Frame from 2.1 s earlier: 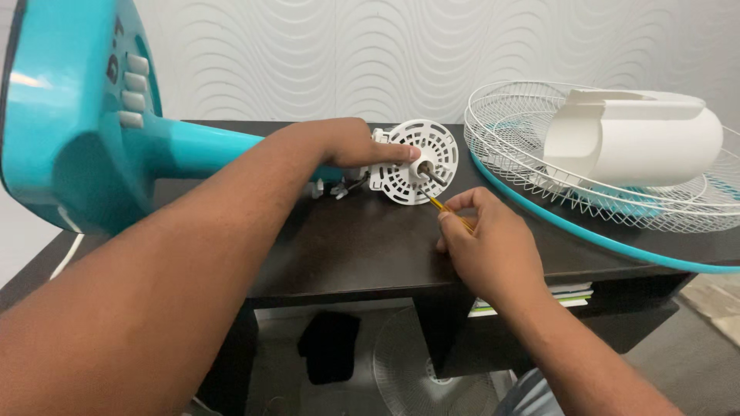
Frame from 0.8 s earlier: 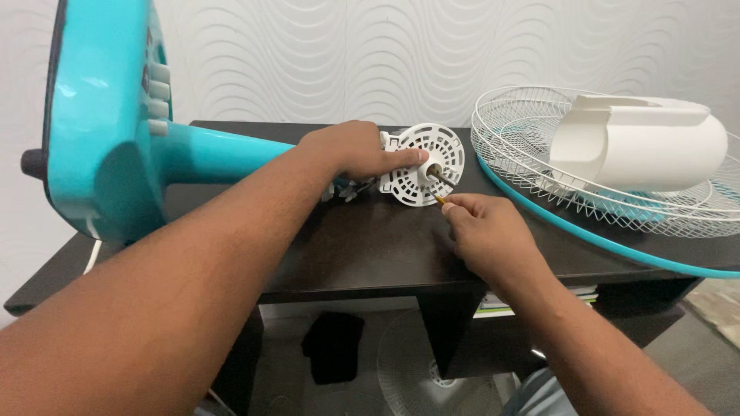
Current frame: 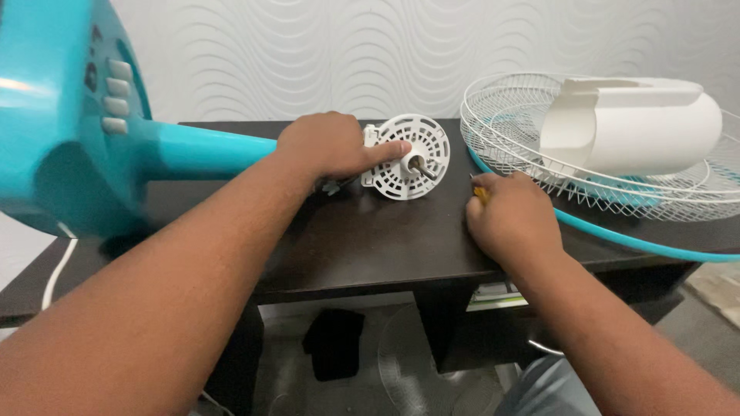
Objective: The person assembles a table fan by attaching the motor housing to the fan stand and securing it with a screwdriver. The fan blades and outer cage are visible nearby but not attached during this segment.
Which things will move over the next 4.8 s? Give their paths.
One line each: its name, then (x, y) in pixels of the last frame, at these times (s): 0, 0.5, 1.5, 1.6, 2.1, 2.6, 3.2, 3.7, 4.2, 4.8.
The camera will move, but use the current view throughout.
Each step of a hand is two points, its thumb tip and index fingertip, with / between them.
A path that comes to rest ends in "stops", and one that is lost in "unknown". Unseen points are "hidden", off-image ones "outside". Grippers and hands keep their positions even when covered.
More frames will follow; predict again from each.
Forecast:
yellow-handled screwdriver: (479, 193) (476, 197) (520, 198) stops
turquoise fan stand with motor: (191, 151) (193, 160) (216, 171) (225, 166) (198, 159) (297, 101) (330, 114) (322, 115) (304, 84) (304, 84)
white plastic motor housing: (631, 128) (631, 128) (631, 128) (631, 128) (631, 128) (661, 133) (731, 73) hidden outside hidden
left hand: (408, 154)/(345, 178) (391, 173)/(376, 105) (447, 168)/(419, 128) (448, 163)/(419, 130) (401, 78)/(389, 80) outside outside outside outside outside
right hand: (476, 203)/(478, 181) (468, 201)/(479, 182) (499, 194)/(504, 188) (553, 175)/(560, 166) (635, 160)/(667, 89) (630, 175)/(685, 94) (646, 134)/(732, 57) outside outside unknown

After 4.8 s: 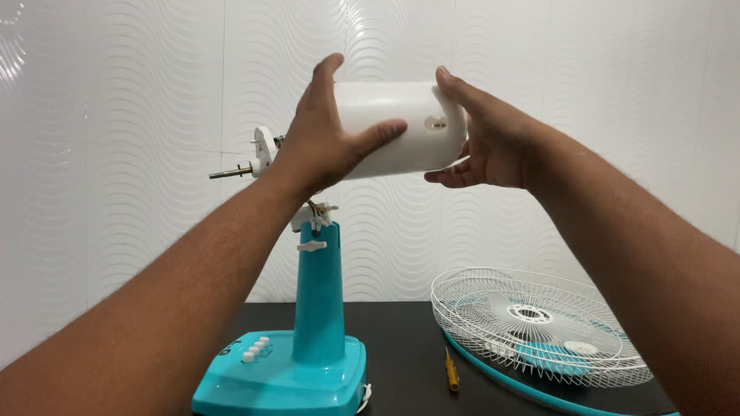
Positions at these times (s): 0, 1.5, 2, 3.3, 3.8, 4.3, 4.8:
white plastic motor housing: (395, 127) (394, 143) (356, 144) (393, 167) (389, 172) (377, 172) (360, 165)
left hand: (402, 128)/(335, 57) (307, 193)/(247, 125) (310, 193)/(248, 122) (332, 203)/(335, 190) (343, 197)/(331, 190) (324, 199)/(326, 190) (303, 197)/(303, 134)
right hand: (441, 74)/(437, 114) (433, 99)/(425, 127) (388, 83)/(385, 118) (427, 137)/(423, 165) (419, 135)/(414, 161) (408, 135)/(407, 162) (401, 135)/(394, 157)

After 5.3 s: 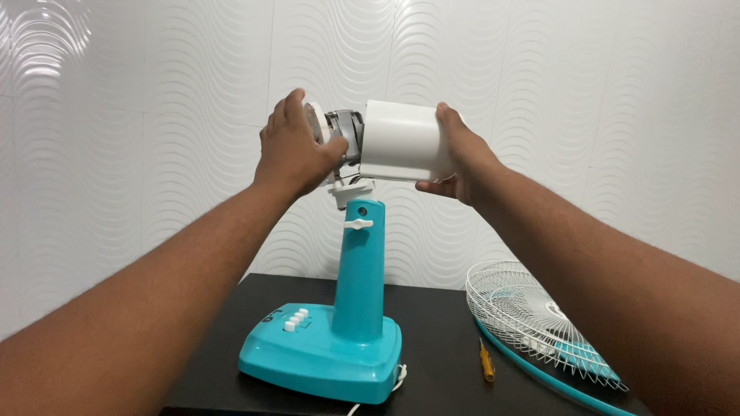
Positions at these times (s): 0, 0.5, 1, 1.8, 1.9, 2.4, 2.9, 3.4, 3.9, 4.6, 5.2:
turquoise fan stand with motor: (360, 280) (366, 273) (368, 272) (370, 275) (368, 276) (364, 285) (407, 285) (407, 291) (409, 295) (388, 274) (380, 278)
white plastic motor housing: (408, 141) (384, 130) (374, 132) (384, 131) (381, 130) (366, 135) (409, 136) (425, 122) (425, 122) (404, 102) (390, 123)
left hand: (342, 142)/(299, 94) (322, 74)/(325, 120) (350, 88)/(314, 104) (363, 105)/(332, 114) (352, 101)/(331, 116) (336, 107)/(328, 129) (388, 91)/(364, 120) (390, 120)/(375, 108) (388, 125)/(361, 117) (392, 139)/(357, 119) (364, 138)/(351, 142)
right hand: (441, 106)/(434, 131) (419, 90)/(414, 124) (406, 87)/(407, 125) (380, 110)/(392, 127) (379, 120)/(381, 135) (354, 159)/(401, 161) (411, 157)/(399, 144) (436, 125)/(430, 110) (402, 149)/(426, 114) (398, 183)/(436, 131) (391, 237)/(411, 196)

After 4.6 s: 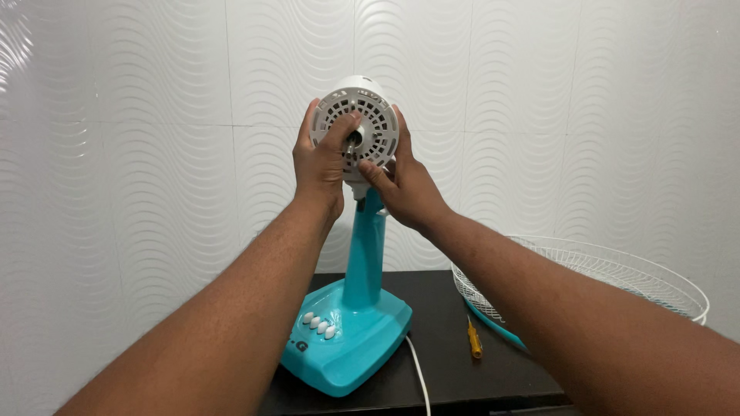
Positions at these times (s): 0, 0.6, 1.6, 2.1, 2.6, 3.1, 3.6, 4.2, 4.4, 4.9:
white plastic motor housing: (364, 86) (354, 108) (317, 123) (335, 115) (384, 106) (367, 103) (371, 95) (369, 95) (369, 94) (378, 100)
left hand: (355, 123)/(321, 107) (328, 124)/(318, 130) (335, 107)/(300, 132) (352, 110)/(328, 113) (341, 109)/(350, 121) (343, 121)/(321, 124) (346, 93)/(336, 91) (347, 94)/(344, 95) (347, 94)/(350, 95) (342, 93)/(352, 96)
right hand: (367, 167)/(400, 112) (366, 221)/(383, 179) (351, 209)/(394, 166) (353, 208)/(373, 205) (346, 209)/(369, 203) (388, 150)/(427, 106) (371, 122)/(384, 92) (371, 131)/(394, 101) (372, 134)/(406, 108) (406, 124)/(405, 105)

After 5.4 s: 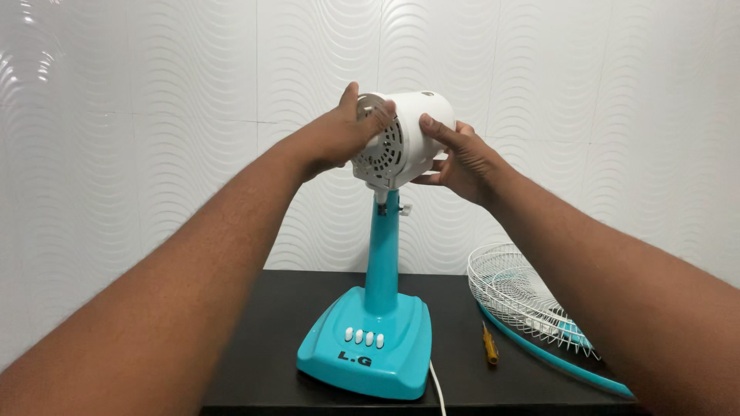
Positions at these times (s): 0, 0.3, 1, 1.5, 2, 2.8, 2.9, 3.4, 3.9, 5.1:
white plastic motor housing: (417, 129) (423, 125) (425, 126) (427, 129) (425, 133) (397, 98) (398, 94) (361, 96) (349, 111) (348, 117)
left hand: (394, 113)/(352, 87) (409, 150)/(357, 92) (406, 151)/(357, 90) (410, 155)/(358, 91) (419, 156)/(361, 92) (368, 123)/(364, 120) (368, 120)/(364, 114) (379, 130)/(347, 92) (338, 85)/(328, 117) (360, 85)/(342, 119)
right hand: (425, 121)/(439, 123) (421, 114)/(449, 107) (422, 110)/(456, 110) (421, 121)/(462, 116) (422, 120)/(466, 122) (407, 108)/(411, 96) (405, 112)/(408, 95) (408, 126)/(410, 108) (410, 124)/(414, 107) (358, 154)/(421, 84)

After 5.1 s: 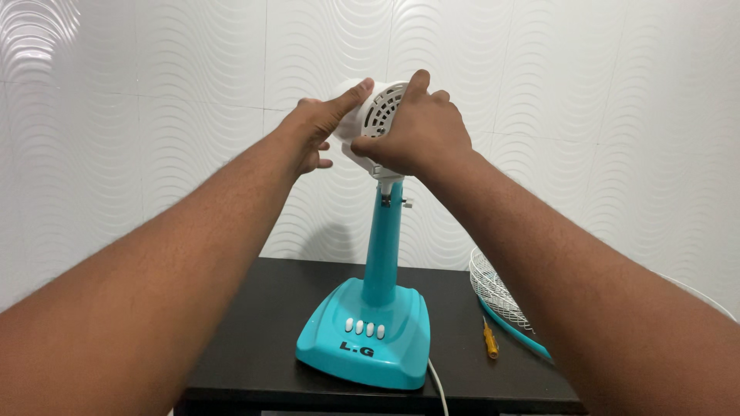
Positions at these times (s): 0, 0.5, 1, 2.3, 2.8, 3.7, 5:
left hand: (366, 82)/(345, 116) (346, 70)/(345, 102) (336, 78)/(343, 102) (340, 78)/(357, 107) (338, 79)/(364, 110) (342, 76)/(371, 112) (341, 77)/(366, 115)
right hand: (361, 151)/(428, 83) (363, 156)/(426, 80) (363, 153)/(426, 83) (362, 143)/(422, 74) (374, 102)/(409, 86) (367, 110)/(393, 79) (368, 116)/(390, 85)

